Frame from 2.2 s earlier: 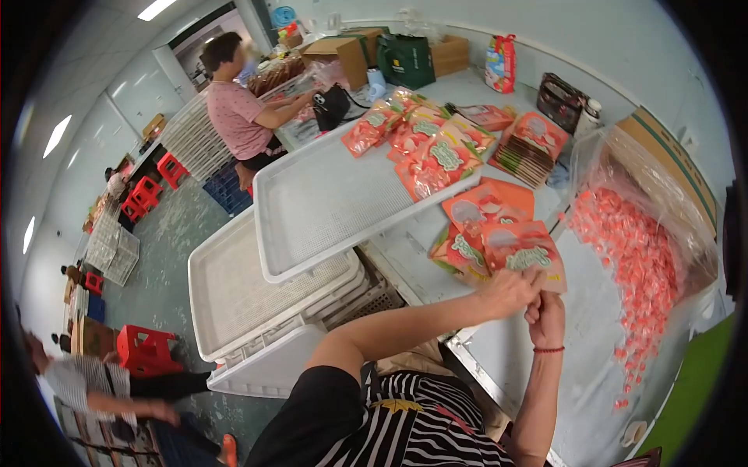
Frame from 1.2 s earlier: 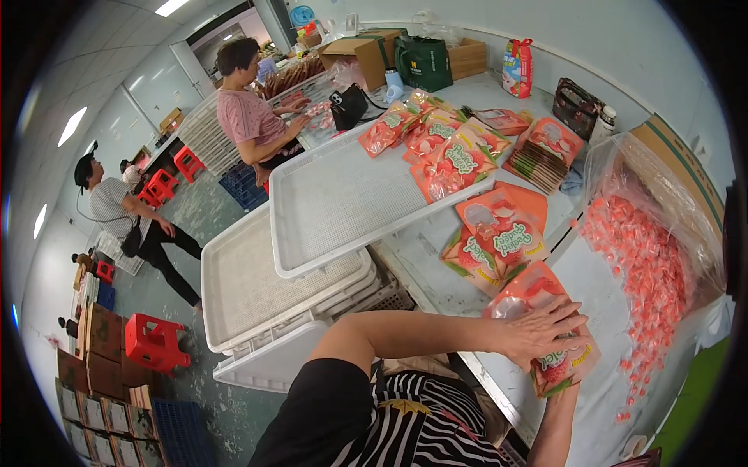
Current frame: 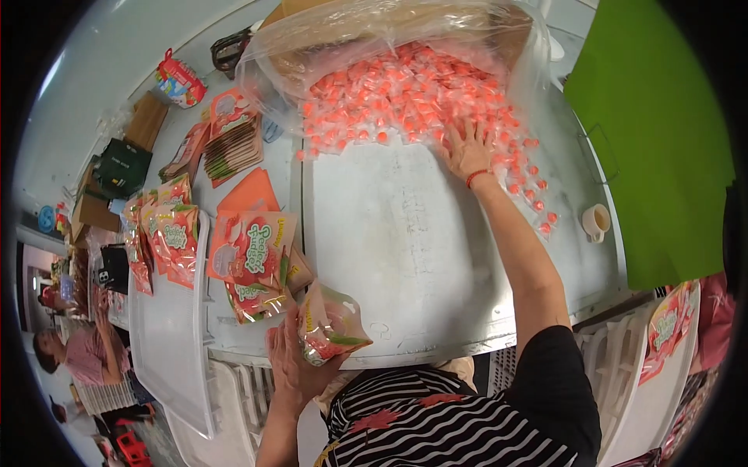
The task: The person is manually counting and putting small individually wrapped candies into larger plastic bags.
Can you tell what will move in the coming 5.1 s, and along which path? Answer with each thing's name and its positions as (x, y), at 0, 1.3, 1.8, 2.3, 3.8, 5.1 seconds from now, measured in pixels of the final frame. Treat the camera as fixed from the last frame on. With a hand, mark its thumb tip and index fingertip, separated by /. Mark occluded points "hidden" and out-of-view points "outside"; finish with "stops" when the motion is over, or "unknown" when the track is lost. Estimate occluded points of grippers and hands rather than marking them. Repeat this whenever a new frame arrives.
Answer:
orange printed candy pouch: (325, 327) (306, 327) (268, 328) (259, 325) (269, 316) (267, 314)
bunch of wrapped red candies: hidden (365, 196) (355, 262) (350, 261) (347, 309) (347, 309)
bunch of wrapped red candies: hidden hidden hidden hidden (445, 206) (358, 265)
left hand: (345, 353)/(293, 306) (322, 351)/(272, 315) (292, 339)/(236, 315) (287, 339)/(231, 316) (291, 330)/(239, 303) (292, 331)/(237, 302)
right hand: (442, 146)/(456, 125) (344, 209)/(350, 185) (454, 186)/(429, 180) (330, 283)/(328, 256) (430, 220)/(431, 189) (508, 149)/(492, 145)

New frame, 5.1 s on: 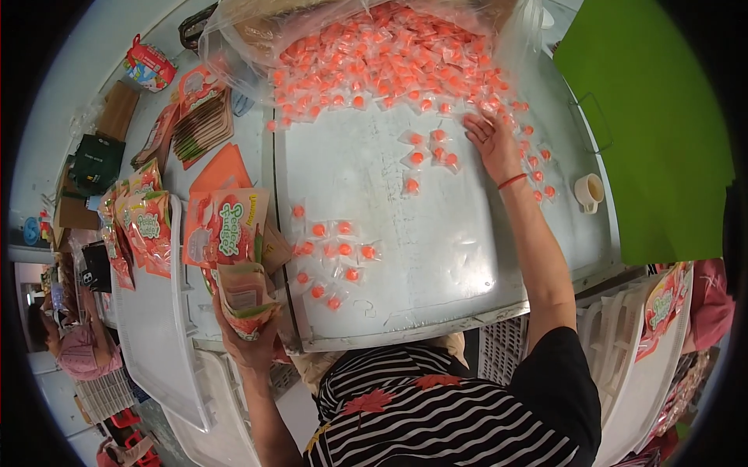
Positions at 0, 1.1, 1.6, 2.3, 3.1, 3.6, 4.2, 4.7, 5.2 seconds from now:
orange printed candy pouch: (247, 301) (293, 270) (283, 268) (253, 262) (268, 279) (284, 271) (295, 264) (266, 264) (230, 316)
bunch of wrapped red candies: (324, 278) (324, 278) (324, 278) (324, 278) (366, 237) (367, 181) (344, 190) hidden hidden
bunch of wrapped red candies: (428, 156) (372, 181) (306, 221) hidden hidden hidden hidden hidden hidden
left hand: (274, 316)/(215, 292) (322, 286)/(259, 250) (319, 277)/(258, 250) (307, 281)/(229, 241) (307, 283)/(223, 261) (324, 264)/(255, 236) (335, 260)/(270, 233) (306, 272)/(241, 243) (269, 322)/(232, 312)
right hand: (497, 114)/(479, 110) (346, 159)/(352, 177) (283, 226)/(296, 228) (241, 290)/(255, 269) (345, 263)/(342, 237) (354, 170)/(353, 181) (332, 192)/(330, 192) (240, 266)/(236, 253) (351, 246)/(358, 206)

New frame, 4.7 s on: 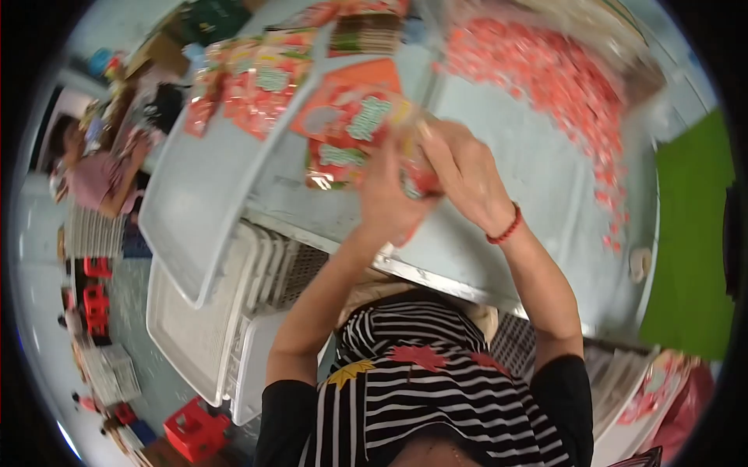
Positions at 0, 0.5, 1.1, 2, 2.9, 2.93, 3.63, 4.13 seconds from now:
orange printed candy pouch: (411, 163) (343, 188) (350, 188) (445, 181) (463, 188) (462, 192) (366, 207) (340, 229)
bunch of wrapped red candies: (475, 183) (475, 183) (448, 168) (511, 141) hidden hidden hidden hidden
left hand: (439, 192)/(402, 131) (375, 217)/(339, 189) (380, 225)/(326, 182) (446, 215)/(409, 152) (447, 200)/(394, 122) (441, 191)/(402, 127) (418, 168)/(421, 176) (411, 178)/(416, 181)
right hand: (431, 139)/(418, 130) (469, 199)/(494, 170) (438, 185)/(448, 155) (517, 112)/(504, 115) (452, 185)/(458, 168) (452, 191)/(457, 175) (455, 234)/(458, 216) (458, 220)/(469, 207)

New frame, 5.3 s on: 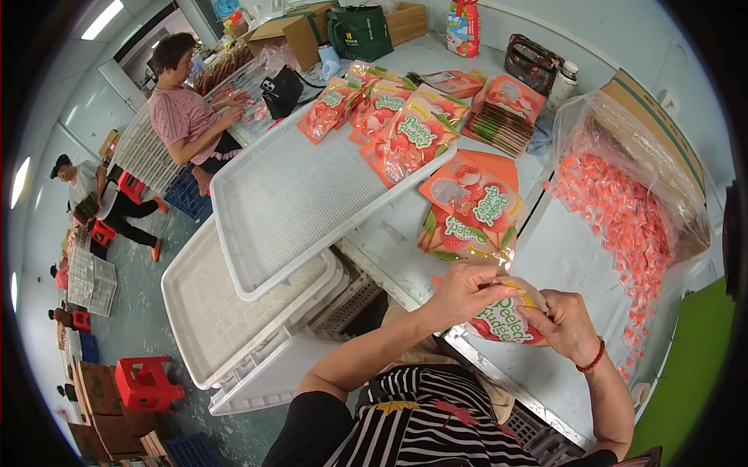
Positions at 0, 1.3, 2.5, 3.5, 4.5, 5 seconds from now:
orange printed candy pouch: (505, 313) (337, 114) (330, 108) stops
orange printed candy pouch: (477, 200) (477, 200) (477, 200) (477, 200) (477, 200) (488, 228)
orange printed candy pouch: (463, 237) (463, 237) (463, 237) (475, 243) (477, 247) (467, 224)
left hand: (508, 292)/(512, 284) (353, 137)/(329, 130) (460, 242)/(463, 212) (482, 253)/(473, 246) (472, 239)/(486, 223) (475, 261)/(488, 241)
right hand: (522, 314)/(535, 315) (440, 227)/(434, 221) (519, 313)/(515, 309) (497, 266)/(494, 267) (509, 264)/(507, 262) (499, 255)/(492, 271)

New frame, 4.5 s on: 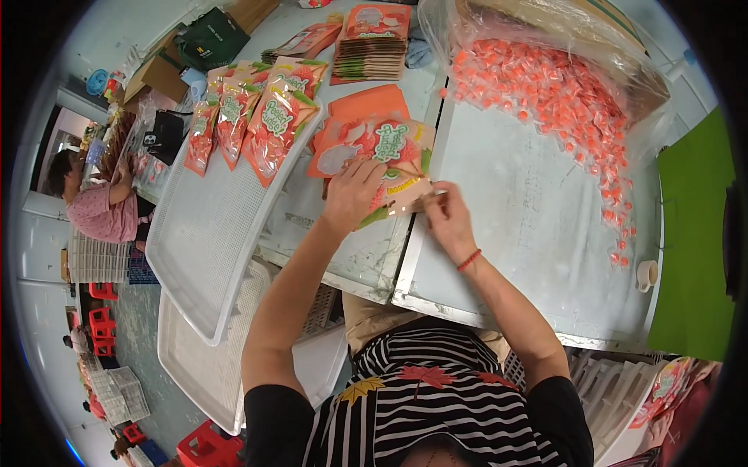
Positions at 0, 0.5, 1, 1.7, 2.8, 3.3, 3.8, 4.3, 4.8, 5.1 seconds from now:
orange printed candy pouch: (372, 147) (388, 169) (387, 159) (373, 160) (399, 166) (469, 202) (459, 244) (449, 250) (416, 249) (399, 249)
orange printed candy pouch: (388, 194) (370, 173) stops
left hand: (377, 189)/(383, 166) (383, 213)/(386, 187) (413, 189)/(397, 168) (399, 190)/(393, 193) (435, 222)/(442, 201) (483, 265)/(500, 237) (481, 283)/(509, 231) (461, 273)/(465, 218) (434, 268)/(415, 214) (423, 273)/(392, 218)
right hand: (431, 196)/(430, 193) (413, 193)/(414, 212) (403, 207)/(400, 211) (418, 208)/(416, 209) (437, 218)/(431, 214) (490, 195)/(466, 182) (468, 246)/(456, 231) (558, 132)/(571, 119) (527, 167)/(536, 150) (505, 132)/(514, 116)

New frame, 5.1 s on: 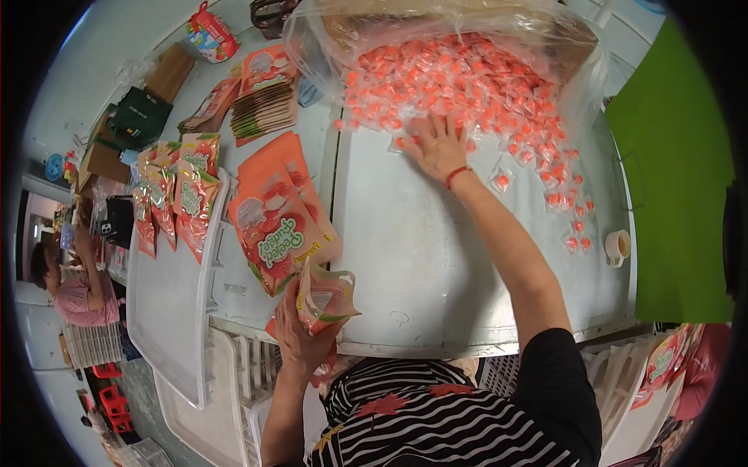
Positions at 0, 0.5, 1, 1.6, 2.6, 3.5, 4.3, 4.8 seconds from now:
orange printed candy pouch: (320, 301) (305, 303) (293, 304) (284, 307) (296, 294) (281, 292) (276, 287) (275, 289)
bunch of wrapped red candies: (430, 138) (419, 210) (414, 216) (396, 280) stops
bunch of wrapped red candies: hidden hidden hidden hidden (462, 196) (416, 207) (378, 242) (378, 242)
bunch of wrapped red candies: hidden hidden hidden hidden hidden hidden (435, 108) (414, 175)
left hand: (347, 320)/(296, 279) (327, 319)/(278, 281) (320, 321)/(267, 287) (312, 320)/(258, 287) (322, 310)/(270, 269) (307, 308)/(256, 276) (302, 303)/(251, 271) (301, 305)/(251, 272)
right hand: (410, 144)/(418, 123) (474, 182)/(466, 167) (423, 210)/(426, 176) (444, 216)/(429, 201) (562, 188)/(551, 177) (401, 179)/(392, 161) (425, 113)/(426, 101) (468, 122)/(462, 114)

